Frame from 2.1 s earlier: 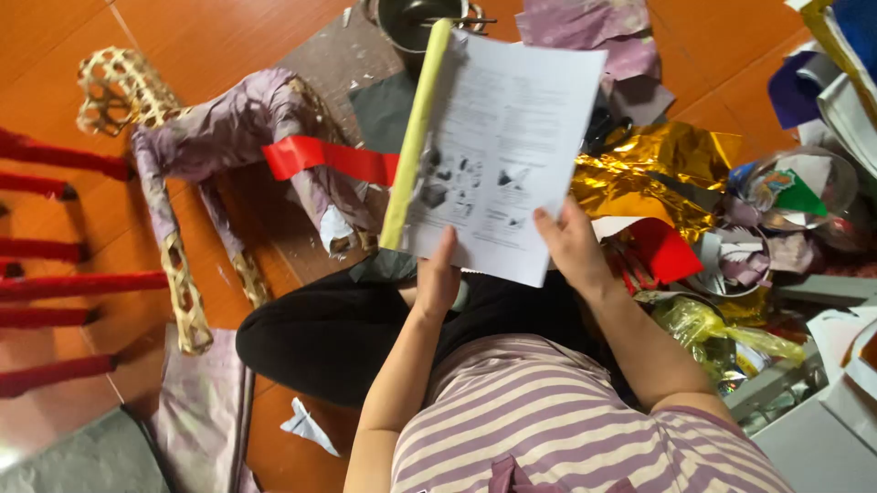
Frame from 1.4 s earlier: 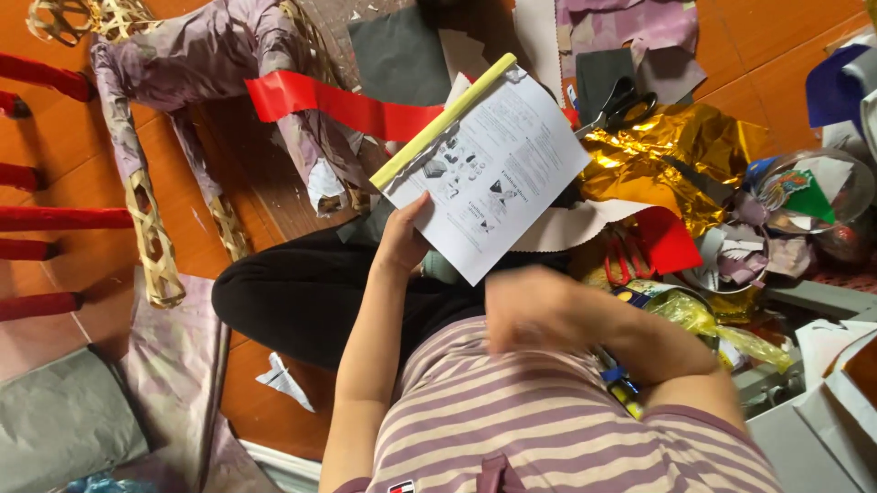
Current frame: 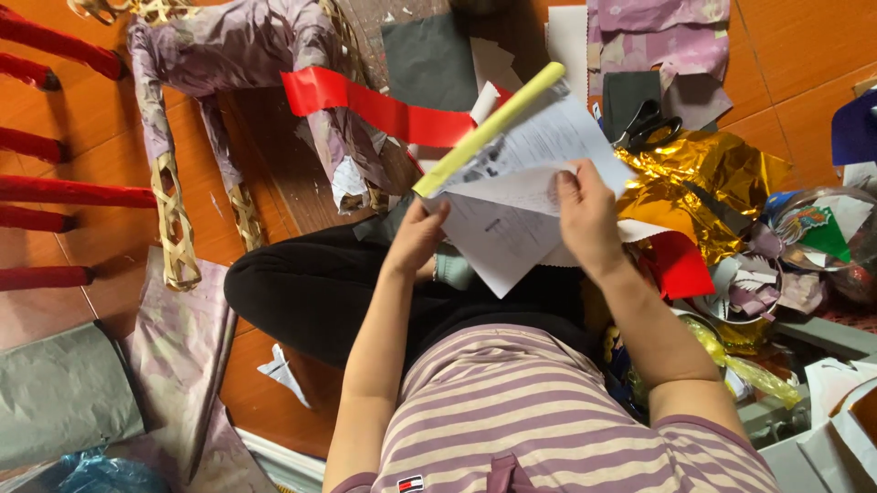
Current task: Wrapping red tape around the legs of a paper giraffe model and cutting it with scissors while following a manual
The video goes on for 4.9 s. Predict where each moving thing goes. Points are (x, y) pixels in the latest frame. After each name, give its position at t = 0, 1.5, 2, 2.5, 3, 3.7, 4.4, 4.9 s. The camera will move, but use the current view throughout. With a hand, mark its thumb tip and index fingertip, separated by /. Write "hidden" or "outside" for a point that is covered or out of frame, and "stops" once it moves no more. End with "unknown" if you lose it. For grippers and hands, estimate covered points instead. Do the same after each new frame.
manual with yellow spine: (514, 171) (668, 120) outside hidden hidden hidden hidden hidden
white printed page: hidden (662, 270) (652, 122) (573, 186) (487, 242) (550, 190) (556, 184) (524, 200)
left hand: (442, 196)/(444, 181) (415, 175)/(423, 140) (463, 199)/(453, 147) (523, 196)/(527, 159) (501, 210)/(498, 198) (508, 155)/(501, 160) (543, 183)/(538, 144) (532, 184)/(531, 140)
right hand: (556, 179)/(558, 191) (785, 189)/(787, 188) (850, 151)/(839, 141) (691, 112)/(679, 106) (503, 197)/(507, 175) (601, 138)/(603, 136) (639, 148)/(635, 166) (633, 167)/(635, 168)

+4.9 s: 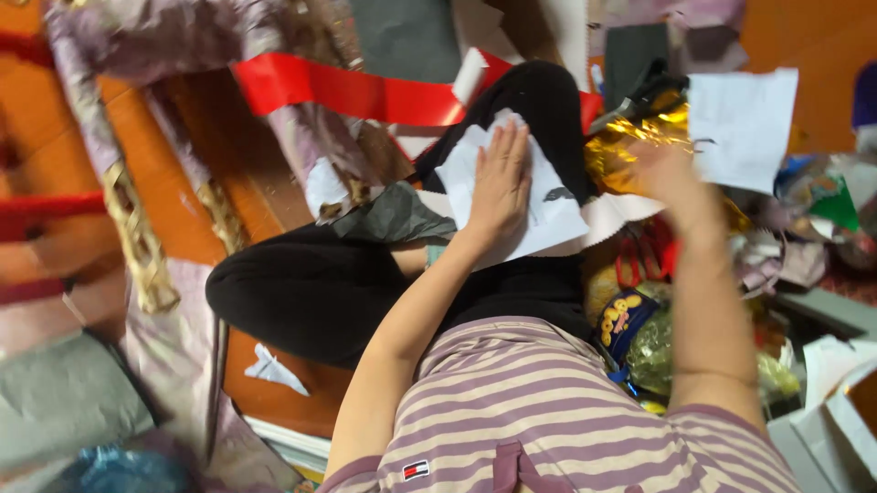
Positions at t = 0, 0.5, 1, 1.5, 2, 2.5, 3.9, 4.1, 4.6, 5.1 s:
white printed page: (518, 194) (412, 215) (328, 222) (280, 199) (282, 193) (287, 190) (323, 172) (325, 173) (315, 175) (297, 168)
torn white paper scrap: (741, 127) (714, 129) stops
paper-covered bamboo giraffe model: (171, 34) (171, 34) (171, 34) (190, 102) (187, 94) (192, 100) (179, 88) (186, 94) (182, 95) (169, 96)
left hand: (527, 175)/(524, 128) (404, 228)/(394, 214) (309, 223)/(323, 216) (297, 220)/(326, 199) (308, 179)/(324, 182) (326, 183)/(316, 170) (344, 160)/(296, 125) (344, 160)/(298, 125) (336, 159)/(298, 131) (336, 164)/(315, 131)
right hand: (636, 151)/(639, 150) (445, 211)/(443, 195) (380, 191)/(354, 151) (327, 183)/(329, 185) (326, 166)/(324, 160) (298, 153)/(300, 116) (361, 190)/(353, 163) (357, 182)/(360, 171) (335, 170)/(331, 165) (331, 156)/(310, 148)

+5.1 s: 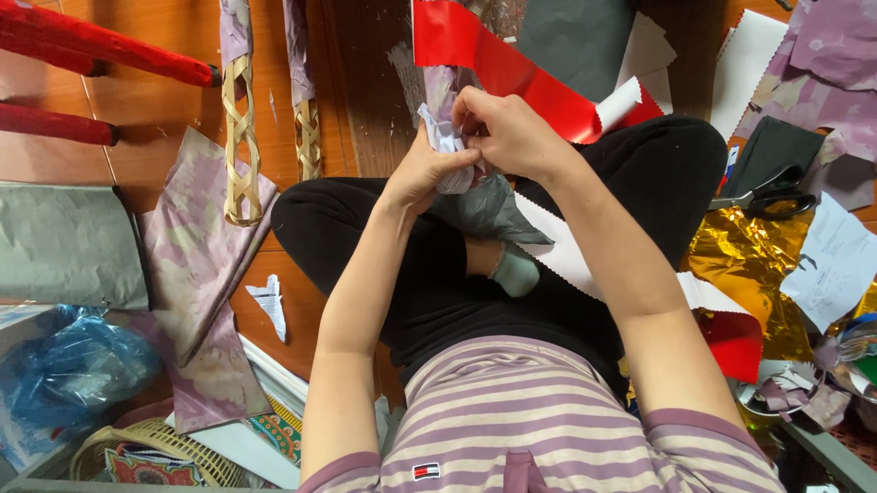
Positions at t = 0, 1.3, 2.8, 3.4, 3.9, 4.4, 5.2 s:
white printed page: (447, 144) (439, 147) (439, 151) (412, 141) (431, 124) (440, 126) (435, 134)
crumpled dark grey paper: (485, 210) (462, 218) (427, 185) (445, 171) (462, 163) (473, 166) (453, 165)
paper-covered bamboo giraffe model: (349, 14) (330, 29) outside outside outside (349, 2) outside
left hand: (481, 154)/(464, 107) (473, 132)/(450, 110) (460, 230)/(451, 197) (457, 159)/(435, 149) (478, 145)/(446, 105) (476, 145)/(452, 117) (481, 151)/(453, 111)
right hand: (475, 142)/(462, 126) (451, 184)/(475, 181) (454, 203)/(450, 202) (447, 129)/(460, 90) (469, 123)/(460, 109) (468, 187)/(474, 187) (469, 151)/(473, 128)

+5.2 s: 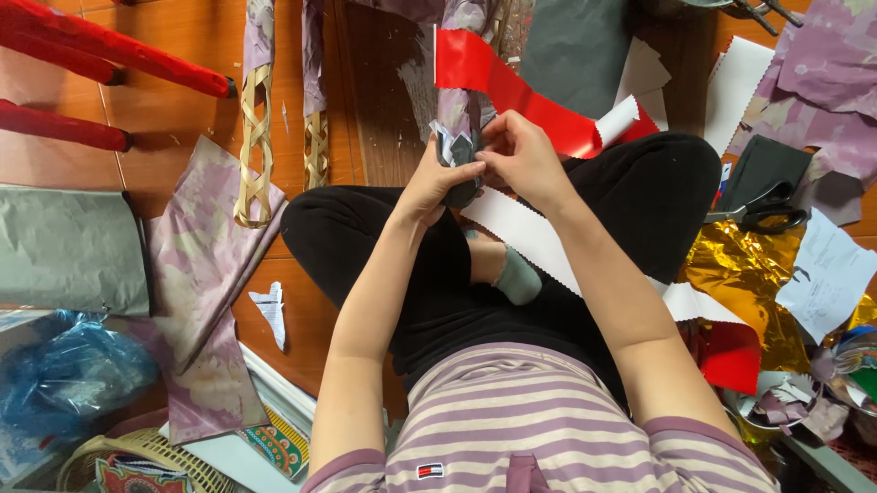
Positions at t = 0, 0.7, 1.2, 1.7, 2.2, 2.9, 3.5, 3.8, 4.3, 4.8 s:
white printed page: (445, 141) (445, 138) (439, 141) (446, 149) (452, 144) (465, 136) (465, 136) (465, 136) (465, 136) hidden
crumpled dark grey paper: (462, 171) (458, 177) (454, 180) (459, 186) (455, 198) (471, 148) hidden hidden hidden hidden
red tape strip: (528, 101) (528, 101) (528, 10) (518, 73) (514, 107) (535, 165) (522, 152) (522, 152) (530, 154) (532, 141)
paper-covered bamboo giraffe model: (377, 11) outside outside outside (376, 8) (387, 6) (387, 6) (387, 6) (387, 4) outside
left hand: (489, 158)/(462, 121) (486, 149)/(470, 146) (474, 148)/(465, 149) (479, 145)/(470, 155) (462, 136)/(470, 139) (413, 141)/(430, 143) (436, 167)/(440, 175) (429, 161)/(436, 173) (458, 169)/(438, 146) (482, 166)/(449, 147)
right hand: (477, 158)/(481, 137) (498, 105)/(482, 111) (498, 50)/(501, 46) (486, 48)/(502, 75) (464, 140)/(473, 141) (496, 200)/(503, 194) (498, 178)/(503, 179) (486, 180)/(496, 183) (480, 180)/(500, 181) (497, 181)/(490, 200)

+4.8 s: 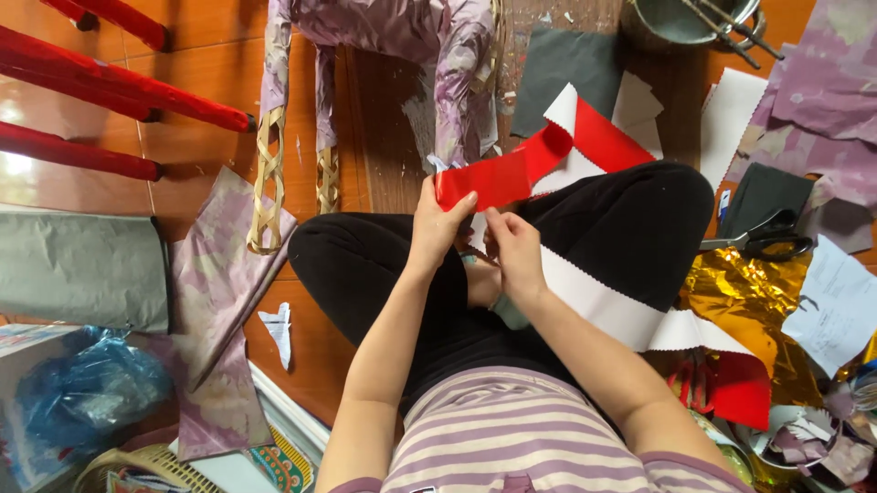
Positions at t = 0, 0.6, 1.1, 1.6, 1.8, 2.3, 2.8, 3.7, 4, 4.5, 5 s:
crumpled dark grey paper: hidden (467, 224) (464, 230) hidden hidden hidden hidden (446, 237) (448, 239) stops
red tape strip: (521, 167) (525, 144) (502, 129) (460, 93) (539, 148) (499, 162) (538, 164) (370, 108) (529, 137) (511, 156) (504, 143)
left hand: (474, 191)/(446, 174) (437, 175)/(472, 188) (440, 197)/(388, 165) (509, 103)/(552, 72) (532, 182)/(499, 133) (477, 179)/(454, 171) (473, 193)/(453, 162) (390, 96)/(352, 78) (516, 158)/(491, 94) (467, 171)/(429, 147) (460, 181)/(442, 152)
right hand: (487, 205)/(482, 223) (436, 172)/(461, 148) (434, 171)/(437, 165) (498, 145)/(487, 145) (481, 165)/(485, 167) (476, 163)/(475, 176) (444, 157)/(450, 161) (431, 173)/(464, 122) (472, 153)/(478, 155) (484, 156)/(487, 155) (451, 165)/(449, 160)

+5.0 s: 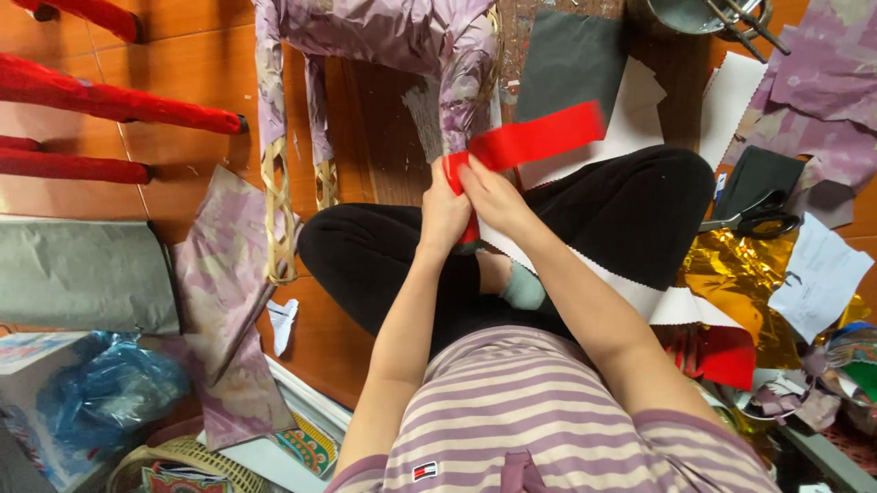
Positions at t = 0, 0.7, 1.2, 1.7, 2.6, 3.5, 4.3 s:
red tape strip: (514, 147) (409, 151) (496, 138) (476, 134) (473, 110) (458, 139) (449, 157)
left hand: (471, 186)/(451, 155) (384, 141)/(330, 118) (465, 149)/(427, 116) (469, 166)/(429, 118) (490, 159)/(487, 135) (471, 168)/(432, 122) (444, 198)/(445, 186)
right hand: (462, 172)/(457, 163) (442, 156)/(457, 132) (479, 145)/(483, 170) (463, 146)/(459, 129) (490, 96)/(486, 91) (478, 87)/(515, 55) (477, 58)/(488, 24)

